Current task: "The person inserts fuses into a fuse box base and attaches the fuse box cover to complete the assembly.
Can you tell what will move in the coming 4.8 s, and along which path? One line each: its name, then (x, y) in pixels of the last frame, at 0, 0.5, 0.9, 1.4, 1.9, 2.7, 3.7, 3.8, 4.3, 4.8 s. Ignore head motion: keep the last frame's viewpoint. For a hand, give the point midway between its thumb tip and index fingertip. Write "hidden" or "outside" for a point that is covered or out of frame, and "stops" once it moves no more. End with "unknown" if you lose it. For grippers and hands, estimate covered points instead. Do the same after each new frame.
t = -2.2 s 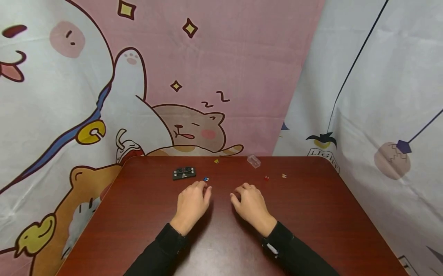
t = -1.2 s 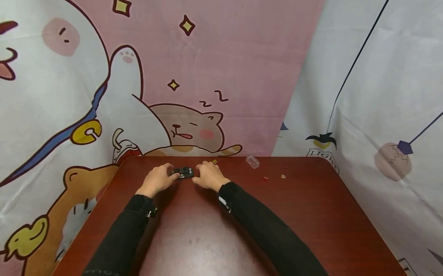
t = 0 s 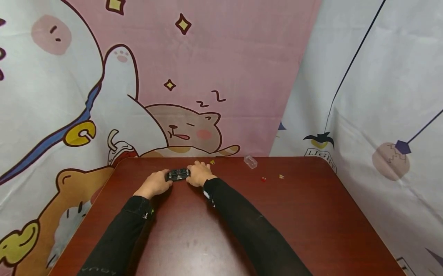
black fuse box base: (179, 175) (180, 176) (191, 174) (218, 183) (229, 190) stops
left hand: (168, 178) (171, 180) (180, 178) (208, 187) (220, 195) stops
right hand: (185, 175) (188, 178) (199, 176) (226, 185) (238, 194) (238, 196) (258, 172) (263, 171) (283, 176) (281, 178)

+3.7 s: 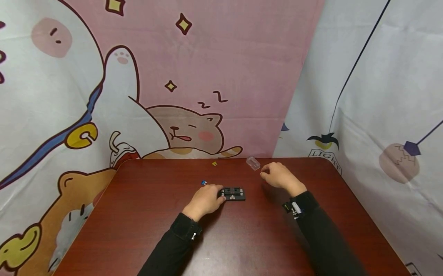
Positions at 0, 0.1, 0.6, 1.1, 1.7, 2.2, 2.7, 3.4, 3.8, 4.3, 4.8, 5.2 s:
right hand: (261, 174) (266, 172) (286, 178) (285, 180) (284, 178) (271, 177) (250, 184) (236, 188) stops

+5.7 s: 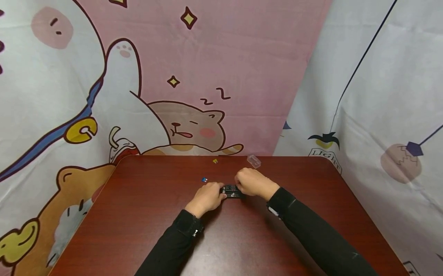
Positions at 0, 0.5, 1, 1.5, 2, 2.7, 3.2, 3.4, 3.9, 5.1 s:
right hand: (238, 188) (237, 188) (247, 181) (261, 175) (266, 181) (267, 181) (266, 181) (267, 181) (265, 179) (242, 185)

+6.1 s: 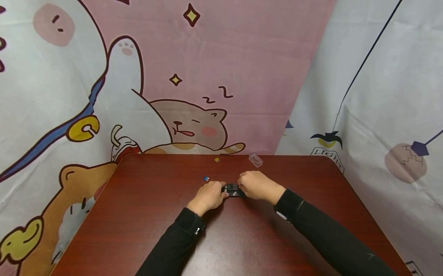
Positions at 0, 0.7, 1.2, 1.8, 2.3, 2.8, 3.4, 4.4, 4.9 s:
left hand: (227, 192) (227, 192) (227, 193) (227, 192) (227, 192) (227, 192) (227, 193) (208, 180) (206, 165)
right hand: (239, 190) (239, 190) (240, 190) (241, 189) (245, 179) (244, 191) stops

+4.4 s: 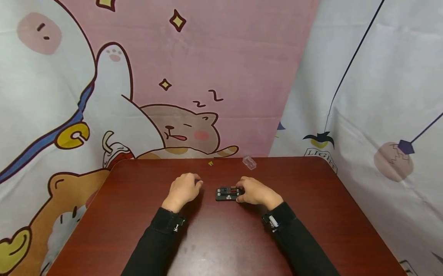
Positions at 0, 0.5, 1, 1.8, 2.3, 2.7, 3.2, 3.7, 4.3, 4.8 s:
yellow blade fuse: (210, 163) (210, 163) (210, 163) hidden hidden (212, 165) (212, 165) (212, 165) (221, 169) (226, 183)
left hand: (200, 183) (199, 169) (205, 163) (208, 163) (208, 164) (208, 166) (208, 167) (209, 166) (218, 169) (224, 184)

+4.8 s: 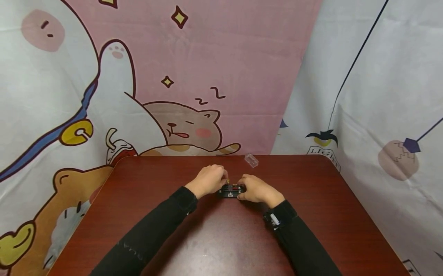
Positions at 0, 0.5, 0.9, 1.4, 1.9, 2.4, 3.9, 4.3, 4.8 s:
left hand: (226, 182) (226, 183) (225, 184) (225, 185) (225, 186) (225, 185) (223, 185) (207, 177) (196, 179)

